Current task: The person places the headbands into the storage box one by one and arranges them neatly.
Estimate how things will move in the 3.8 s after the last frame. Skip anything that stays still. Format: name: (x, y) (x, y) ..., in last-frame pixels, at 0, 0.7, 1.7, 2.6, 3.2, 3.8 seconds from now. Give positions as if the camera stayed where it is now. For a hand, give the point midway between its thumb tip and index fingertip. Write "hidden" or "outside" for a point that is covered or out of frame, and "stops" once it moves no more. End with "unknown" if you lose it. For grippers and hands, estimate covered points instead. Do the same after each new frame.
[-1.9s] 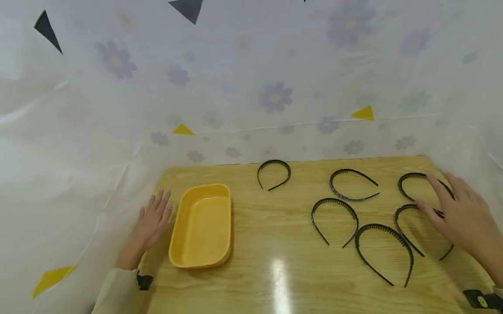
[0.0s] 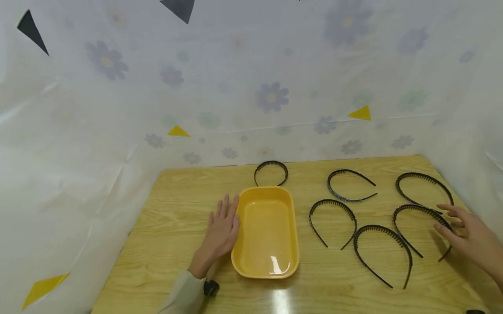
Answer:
yellow plastic storage box: (266, 232) (277, 219) stops
black toothed headband: (422, 228) (419, 226) (412, 221) (395, 196) (378, 180) (360, 170)
left hand: (240, 205) (250, 194) (254, 192) (253, 195) stops
right hand: (439, 214) (438, 219) (440, 216) (421, 192) (403, 177) (385, 169)

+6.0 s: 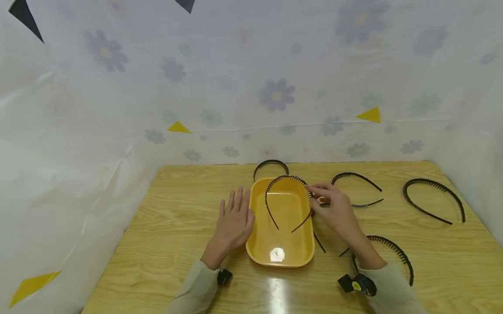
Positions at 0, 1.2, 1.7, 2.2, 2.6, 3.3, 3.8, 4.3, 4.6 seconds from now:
black toothed headband: (289, 200) (276, 210) stops
right hand: (310, 193) (293, 200) (291, 201) (293, 200) (291, 202) (300, 205) (319, 211) (344, 217) (361, 225)

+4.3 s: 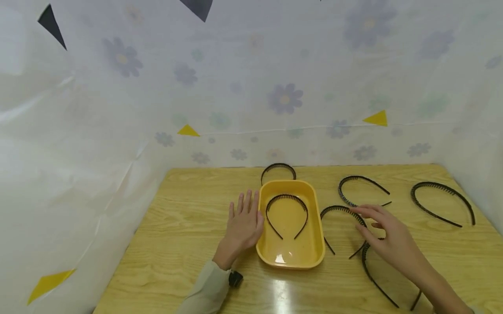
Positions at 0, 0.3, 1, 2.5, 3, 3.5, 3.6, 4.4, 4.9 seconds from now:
black toothed headband: (393, 268) (393, 268) (393, 268) (399, 265) (402, 263) (405, 253) (403, 248) (382, 226) (369, 213)
right hand: (354, 218) (371, 227) (402, 241) (416, 255) (421, 253) (424, 244) (422, 240) (407, 220) (391, 210)

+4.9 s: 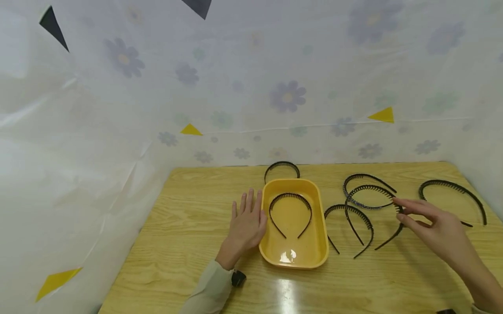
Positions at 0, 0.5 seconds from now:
black toothed headband: (374, 213) (359, 202)
right hand: (397, 209) (383, 198)

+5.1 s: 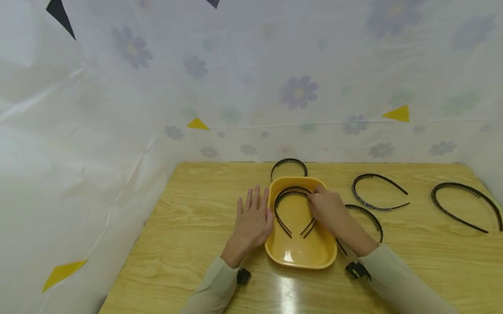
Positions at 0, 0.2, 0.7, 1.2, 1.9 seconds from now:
right hand: (311, 199) (312, 200) (316, 204) (310, 201) (331, 198)

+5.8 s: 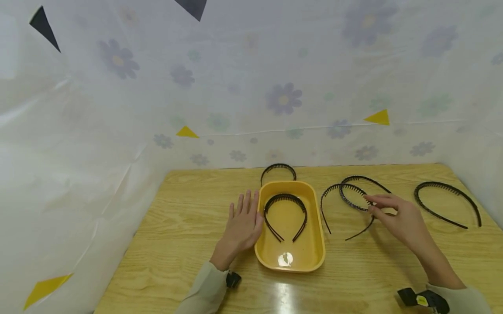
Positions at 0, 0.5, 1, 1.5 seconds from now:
black toothed headband: (347, 208) (343, 204) (328, 198) (313, 191)
right hand: (371, 203) (366, 200) (351, 193) (335, 185)

